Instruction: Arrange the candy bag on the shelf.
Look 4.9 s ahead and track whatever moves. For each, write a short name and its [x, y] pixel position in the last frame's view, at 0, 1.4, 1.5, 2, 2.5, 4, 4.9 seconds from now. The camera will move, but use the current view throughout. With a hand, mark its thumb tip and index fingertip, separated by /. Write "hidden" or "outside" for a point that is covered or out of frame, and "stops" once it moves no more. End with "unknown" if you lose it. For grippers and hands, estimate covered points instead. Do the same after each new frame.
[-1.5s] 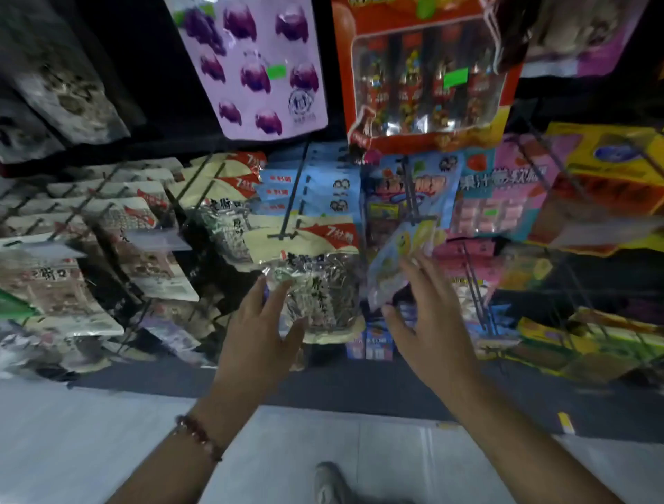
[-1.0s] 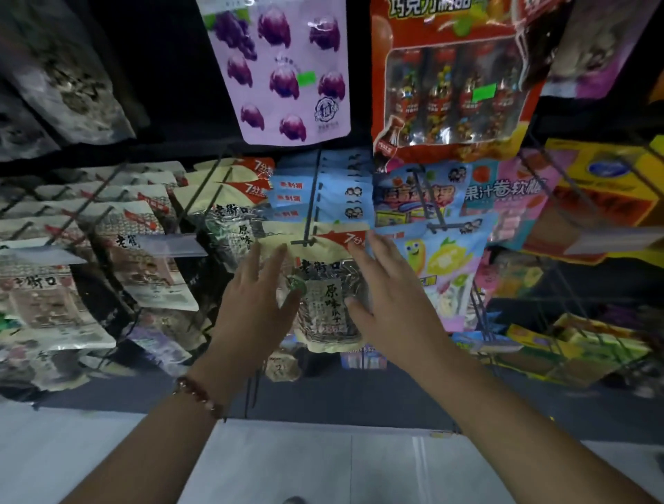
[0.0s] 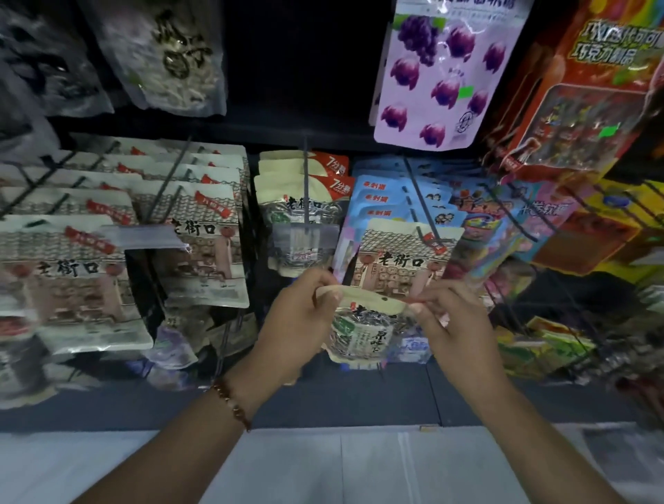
cream and clear original-flavor sunflower seed bag: [363, 327] [164, 320] [166, 317] [148, 304] [170, 282] [180, 278] [180, 278]
white illustrated Laojiekou seed bag: [403, 265] [403, 265] [403, 265] [403, 265] [403, 265] [403, 265] [411, 290]
left hand: [339, 290]/[340, 294] [126, 270]/[126, 270] [135, 266]/[130, 269] [134, 245]/[136, 253] [148, 224]/[155, 223] [368, 325]/[380, 270] [415, 242]/[406, 242]
right hand: [414, 306]/[414, 309] [177, 268]/[184, 246] [176, 266]/[180, 241] [146, 228]/[152, 240] [163, 216]/[164, 214] [413, 310]/[433, 264] [446, 247]/[449, 254]

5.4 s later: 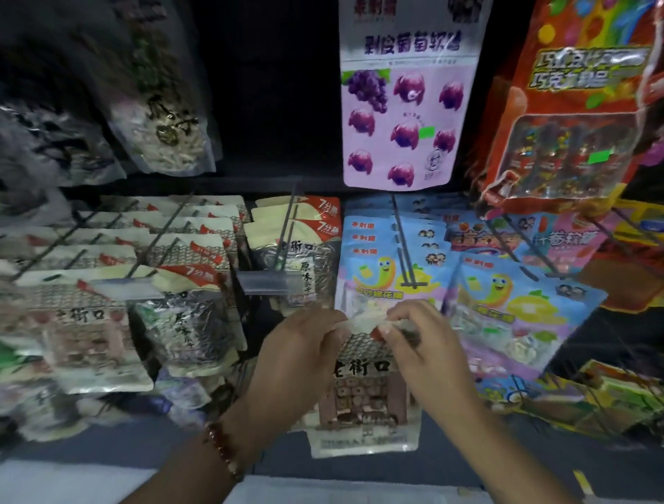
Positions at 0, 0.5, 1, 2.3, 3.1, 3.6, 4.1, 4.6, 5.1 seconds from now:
white illustrated Laojiekou seed bag: [365, 390] [300, 391] [270, 361] [291, 329] [305, 297] [305, 289] [299, 295] stops
left hand: [340, 331]/[345, 321] [269, 344]/[281, 323] [237, 316]/[244, 314] [270, 279]/[277, 273] [279, 250]/[281, 255] [269, 326]/[268, 275] [279, 426]/[289, 367] [299, 480]/[303, 417] [276, 464]/[282, 418]
right hand: [383, 324]/[387, 327] [300, 335]/[300, 341] [264, 322]/[269, 325] [309, 286]/[319, 258] [298, 247]/[319, 257] [295, 287]/[329, 255] [328, 408]/[362, 369] [358, 469]/[377, 418] [320, 470]/[337, 426]

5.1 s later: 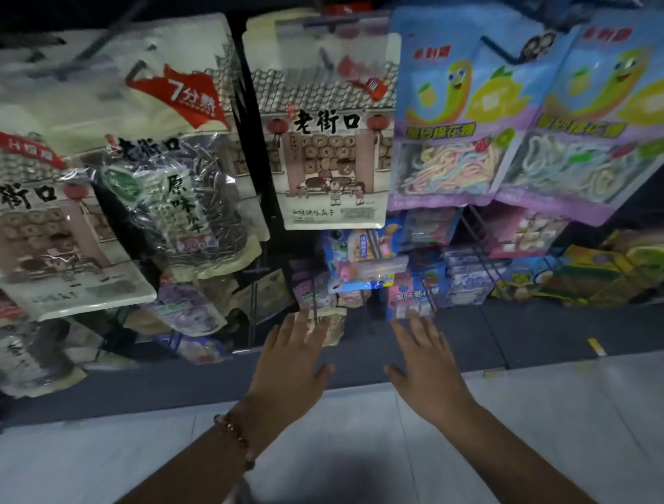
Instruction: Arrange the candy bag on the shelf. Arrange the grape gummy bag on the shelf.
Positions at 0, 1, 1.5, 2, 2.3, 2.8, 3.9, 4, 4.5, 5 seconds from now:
purple grape gummy bag: [187, 309] [187, 309] [187, 309] [170, 338] [165, 408] outside [354, 361] stops
left hand: [333, 359]/[329, 312] [141, 421]/[143, 370] [169, 351]/[159, 319] [159, 366]/[151, 346] [146, 435]/[132, 397] outside [350, 359]/[348, 352] stops
right hand: [384, 358]/[394, 310] [200, 387]/[217, 338] [183, 332]/[202, 304] [180, 342]/[175, 343] [180, 412]/[182, 408] outside/[271, 503] [364, 352]/[371, 348] [362, 352]/[367, 349] [366, 356]/[373, 352] [366, 351]/[369, 348]

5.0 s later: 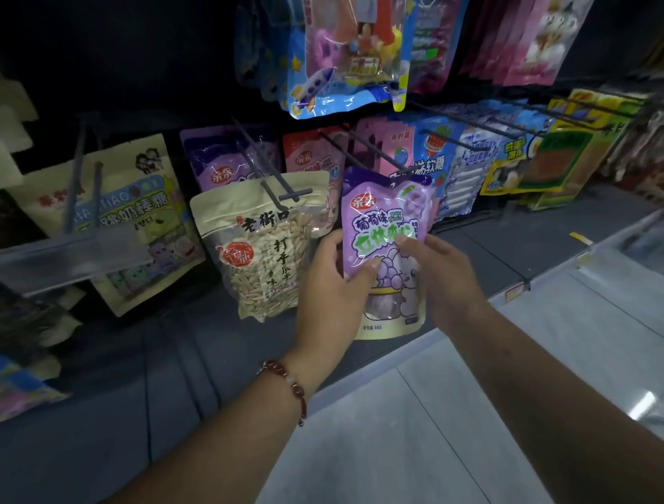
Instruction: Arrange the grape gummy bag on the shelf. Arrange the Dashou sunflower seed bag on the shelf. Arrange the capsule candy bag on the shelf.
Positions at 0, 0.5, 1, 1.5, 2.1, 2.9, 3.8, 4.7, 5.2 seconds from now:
purple grape gummy bag: [386, 253] [387, 257] [370, 246] [355, 235] stops
cream Dashou sunflower seed bag: [261, 244] [261, 244] [261, 244] [261, 244] [268, 237] outside hidden outside outside
blue capsule candy bag: [23, 387] [23, 387] [23, 387] [23, 387] [23, 387] [23, 387] [23, 387] [23, 387] outside
left hand: [376, 259]/[365, 233] [379, 263]/[359, 237] [359, 258]/[349, 236] [294, 290]/[287, 239] [260, 270]/[225, 201] outside unknown
right hand: [394, 242]/[393, 242] [400, 246]/[398, 242] [380, 232]/[380, 239] [339, 273]/[371, 221] [300, 214]/[305, 209] [275, 403]/[285, 398] unknown

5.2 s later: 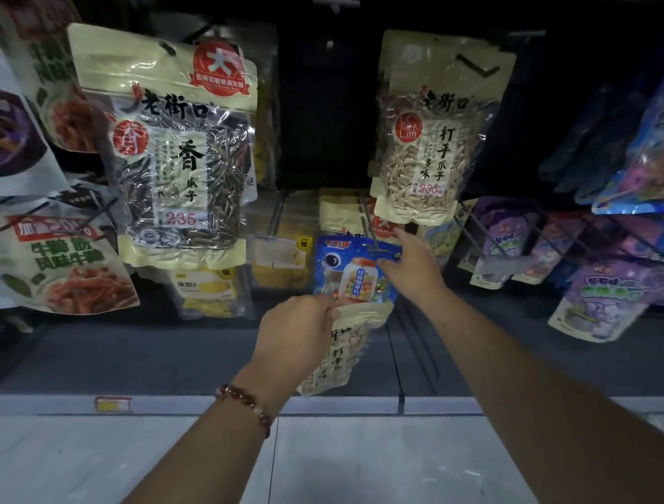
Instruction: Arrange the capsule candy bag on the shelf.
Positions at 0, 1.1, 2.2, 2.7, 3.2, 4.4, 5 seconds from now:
cream Dashou sunflower seed bag: [342, 345] [333, 407] [388, 302] [381, 299] [394, 318] stops
blue capsule candy bag: [355, 272] [432, 375] [466, 356] [457, 355] [461, 388] outside outside
left hand: [334, 302]/[332, 311] [331, 323]/[331, 332] [366, 250]/[374, 246] [360, 263]/[356, 238] [359, 335]/[361, 290] outside outside
right hand: [379, 260]/[390, 231] [461, 330]/[462, 339] [510, 315]/[516, 325] [496, 314]/[497, 322] [497, 350]/[501, 360] outside outside

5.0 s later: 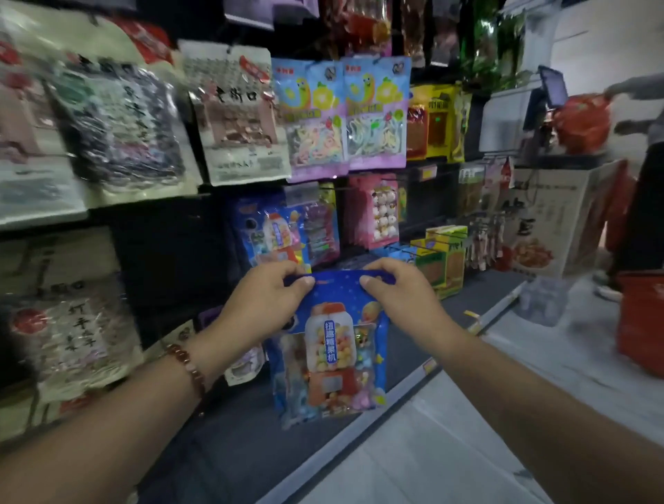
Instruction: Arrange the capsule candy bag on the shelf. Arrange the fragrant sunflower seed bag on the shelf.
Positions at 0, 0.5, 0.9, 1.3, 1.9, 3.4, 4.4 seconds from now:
blue capsule candy bag: [330, 348] [374, 228] [364, 227] [350, 224] [341, 245] hidden hidden
left hand: [314, 273]/[313, 283] [357, 189]/[358, 199] [352, 181]/[353, 184] [344, 209]/[342, 180] [319, 336]/[320, 301] outside outside
right hand: [362, 277]/[360, 275] [383, 191]/[384, 204] [368, 184]/[370, 198] [365, 197]/[376, 200] [340, 312]/[350, 280] outside outside

